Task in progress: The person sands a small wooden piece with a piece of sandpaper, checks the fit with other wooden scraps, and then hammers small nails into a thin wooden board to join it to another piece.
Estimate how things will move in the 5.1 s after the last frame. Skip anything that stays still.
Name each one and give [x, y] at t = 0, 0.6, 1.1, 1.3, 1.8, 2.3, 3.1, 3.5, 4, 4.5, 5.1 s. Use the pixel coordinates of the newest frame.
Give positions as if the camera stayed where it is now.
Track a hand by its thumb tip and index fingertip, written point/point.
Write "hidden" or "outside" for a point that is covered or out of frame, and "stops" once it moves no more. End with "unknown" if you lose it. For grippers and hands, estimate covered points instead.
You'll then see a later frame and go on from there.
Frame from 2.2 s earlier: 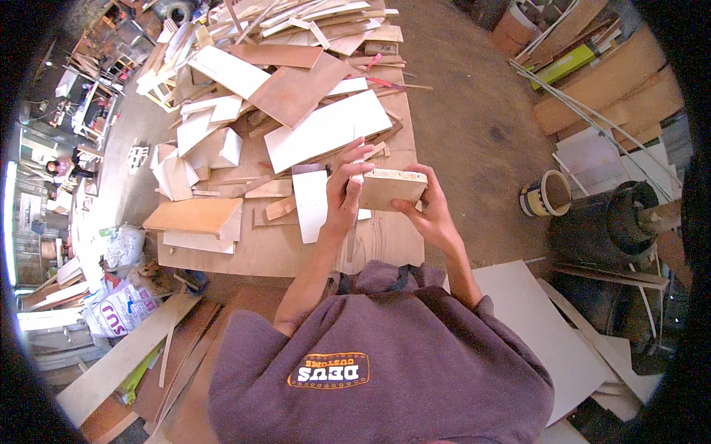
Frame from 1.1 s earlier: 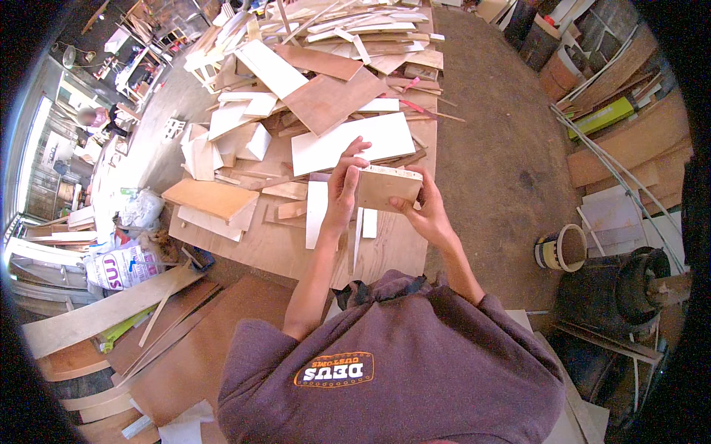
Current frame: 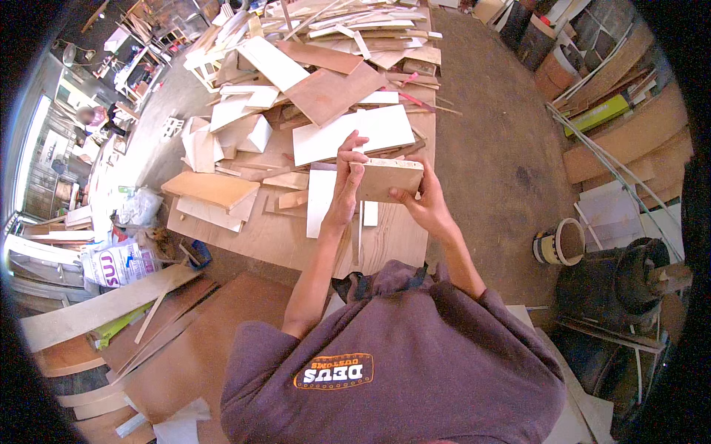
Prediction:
small square plywood block: [391, 180] [389, 186] [374, 221] [362, 235] [342, 249] [371, 232] [392, 208] [395, 207] stops
rectangular plywood board with one white face: [360, 216] [358, 213] [340, 199] [334, 202] [328, 212] [342, 204] [314, 208] [318, 197] [336, 216] [331, 236] [331, 249]
small white rectangular panel: [321, 202] [321, 202] [321, 202] [321, 202] [321, 202] [321, 202] [321, 202] [321, 202] [321, 202] [321, 202] [302, 197]
left hand: [361, 165]/[368, 161] [360, 176]/[362, 166] [345, 228]/[339, 214] [331, 242]/[328, 226] [306, 251]/[299, 231] [337, 234]/[323, 214] [304, 211]/[299, 210] [325, 214]/[320, 195] [386, 218]/[385, 200] [379, 245]/[365, 216] [347, 258]/[326, 220]
right hand: [389, 189]/[402, 161] [385, 195]/[400, 167] [370, 233]/[385, 205] [361, 245]/[372, 220] [340, 257]/[348, 237] [368, 247]/[378, 220] [394, 213]/[400, 203] [404, 205]/[414, 193] [416, 209]/[414, 204] [390, 235]/[392, 220] [349, 202]/[349, 173]

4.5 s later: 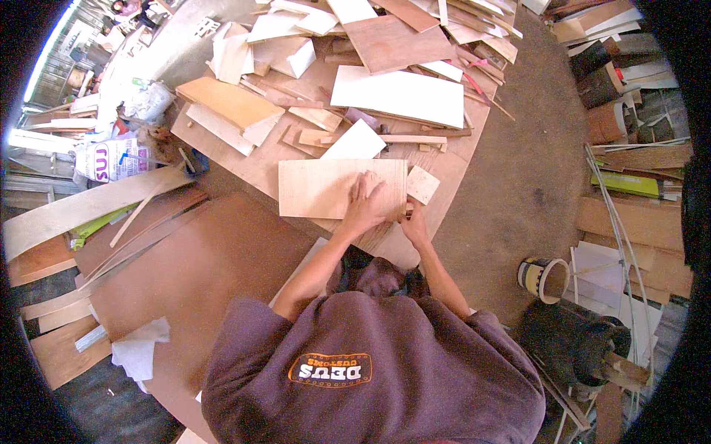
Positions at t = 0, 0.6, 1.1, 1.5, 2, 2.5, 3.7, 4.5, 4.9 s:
rectangular plywood board with one white face: [341, 189] [333, 200] [339, 201] [340, 198] [340, 195] [340, 198] [351, 203] [352, 205] [351, 210]
small white rectangular panel: [355, 143] [338, 148] [345, 140] [393, 116] [395, 127] stops
left hand: [387, 214]/[384, 181] [350, 216]/[342, 171] [336, 212]/[323, 171] [362, 228]/[370, 182] [381, 222]/[397, 193] [376, 207]/[367, 166] [398, 207]/[399, 185] [393, 224]/[391, 200] [467, 223]/[462, 208]
right hand: [401, 207]/[408, 194] [372, 160]/[382, 131] [377, 162]/[359, 128] [394, 152]/[414, 118] [416, 207]/[430, 179] [400, 204]/[408, 189] [422, 206]/[428, 192] [420, 208]/[428, 191] [481, 224]/[485, 212]

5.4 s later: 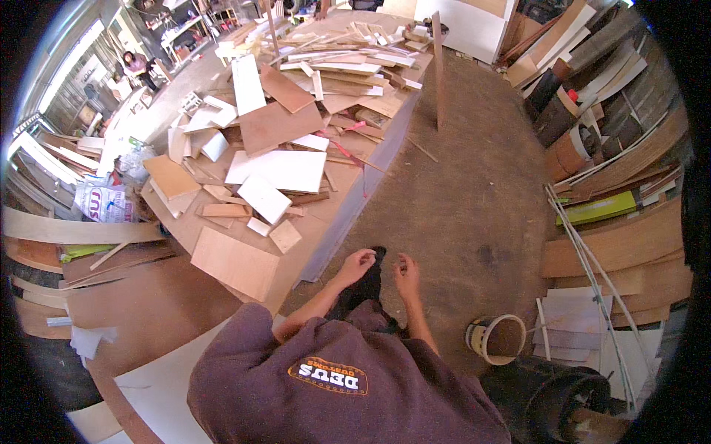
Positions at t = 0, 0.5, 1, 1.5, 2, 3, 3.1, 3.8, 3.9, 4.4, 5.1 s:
small wooden tray of nails: [370, 118] [370, 118] [370, 118] [370, 118] [371, 122] [349, 107] [348, 114] [348, 116] [348, 118] [346, 126] [343, 138]
left hand: [375, 258]/[374, 252] [384, 200]/[383, 198] [386, 145]/[379, 141] [383, 151]/[377, 146] [383, 150]/[378, 146] [370, 137]/[369, 128] [369, 144]/[369, 136] [370, 144]/[368, 139] [370, 144]/[369, 142] [372, 151]/[369, 145] [369, 158]/[365, 154]
right hand: [396, 265]/[401, 255] [416, 221]/[417, 213] [411, 146]/[409, 136] [387, 135]/[381, 120] [389, 133]/[380, 120] [368, 115]/[364, 111] [367, 122]/[364, 118] [367, 117]/[365, 114] [366, 120]/[363, 116] [360, 124]/[356, 122] [357, 120]/[350, 120]

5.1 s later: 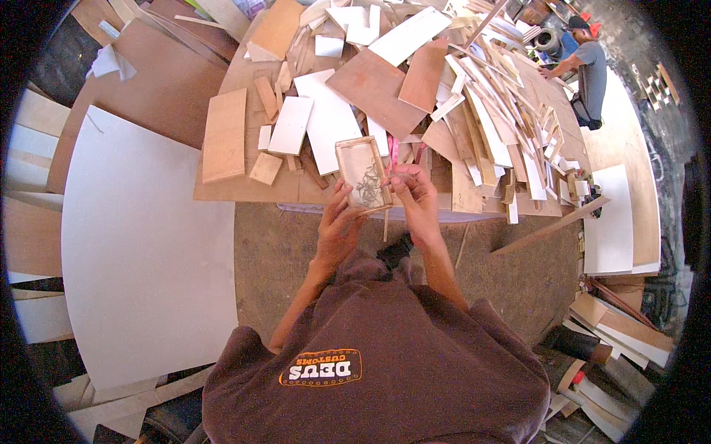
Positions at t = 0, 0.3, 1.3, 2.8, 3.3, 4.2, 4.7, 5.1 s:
rectangular plywood board with one white face: [224, 135] [224, 135] [224, 135] [231, 137] [223, 106] [228, 118] [233, 112] [233, 111]
small wooden tray of nails: [363, 175] [353, 178] [344, 136] stops
small metal nails: [390, 181] [401, 184] [378, 149] [240, 170] [223, 140] [228, 151] [236, 155] [234, 155]
left hand: [364, 215]/[364, 209] [351, 214]/[349, 207] [329, 170]/[326, 160] [223, 178]/[220, 184] [225, 159]/[217, 155] [224, 151]/[228, 153] [227, 151]/[233, 151] [234, 156]/[232, 149]
right hand: [394, 179]/[392, 171] [406, 185]/[408, 181] [381, 149]/[377, 143] [238, 173]/[239, 172] [225, 139]/[226, 139] [230, 152]/[233, 149] [238, 152]/[241, 153] [236, 150]/[239, 151]

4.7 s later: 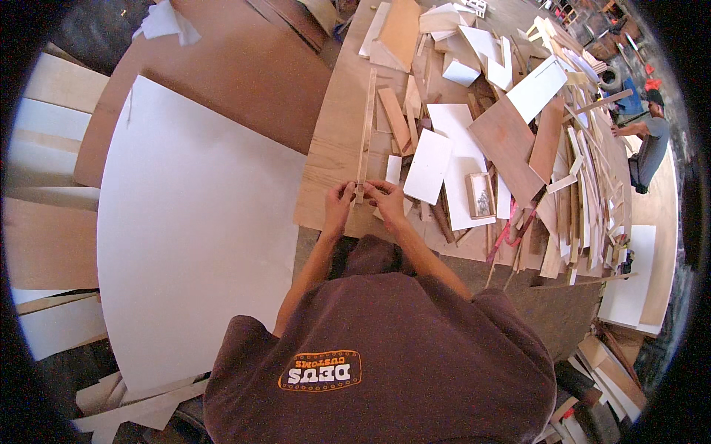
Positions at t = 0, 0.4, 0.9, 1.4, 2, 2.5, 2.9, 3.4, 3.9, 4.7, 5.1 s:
rectangular plywood board with one white face: [367, 135] [368, 136] [365, 135] [365, 134] [367, 134] [338, 140] [343, 152] stops
small metal nails: [361, 186] [362, 189] [358, 183] [358, 185] [362, 187] [365, 193] [358, 202] [361, 185] [307, 192] [326, 213] [388, 200]
left hand: [354, 183]/[357, 181] [363, 190]/[355, 177] [347, 181]/[353, 182] [342, 182]/[351, 181] [365, 196]/[355, 181] [313, 190]/[305, 179] [321, 205]/[315, 194] [315, 206]/[311, 196] [302, 191]/[309, 186] [323, 208]/[327, 205] [389, 199]/[391, 199]
right hand: [365, 185]/[366, 185] [366, 184]/[369, 186] [364, 182]/[364, 183] [363, 184]/[365, 187] [368, 182]/[367, 185] [368, 189]/[371, 190] [359, 198]/[361, 199] [362, 185]/[365, 187] [314, 193]/[314, 195] [331, 217]/[328, 214] [431, 225]/[431, 222]

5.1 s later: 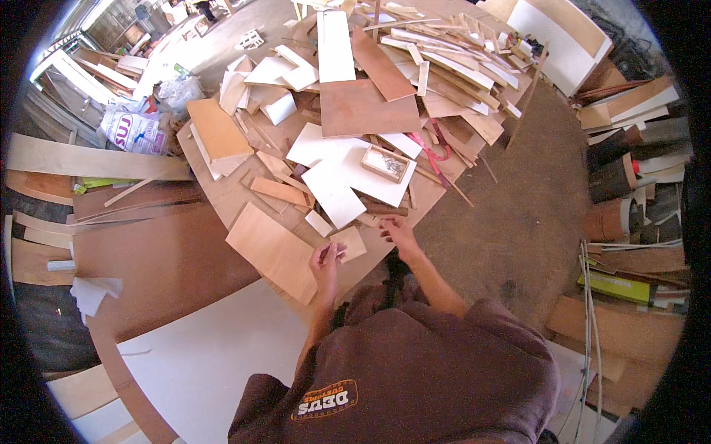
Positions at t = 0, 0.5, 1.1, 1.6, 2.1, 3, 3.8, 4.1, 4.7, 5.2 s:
hammer with wooden handle: [383, 208] [383, 208] [361, 209] [372, 214] [357, 223] [365, 245] [356, 263] [355, 268] [353, 265] [356, 259]
small metal nails: [334, 246] [344, 227] hidden hidden [311, 271] [333, 270] [344, 264] stops
left hand: [333, 245]/[335, 243] [345, 223]/[344, 225] [321, 234]/[322, 233] [321, 233]/[324, 231] [312, 265]/[314, 262] [338, 269]/[335, 267] [346, 268]/[343, 263] stops
right hand: [380, 222]/[379, 219] [365, 223]/[359, 206] [358, 231]/[357, 210] [392, 229]/[385, 211] [390, 244]/[392, 217] [369, 251]/[379, 243] [363, 270]/[373, 261] [362, 272]/[370, 262] [360, 272]/[369, 262] [364, 265]/[372, 258]

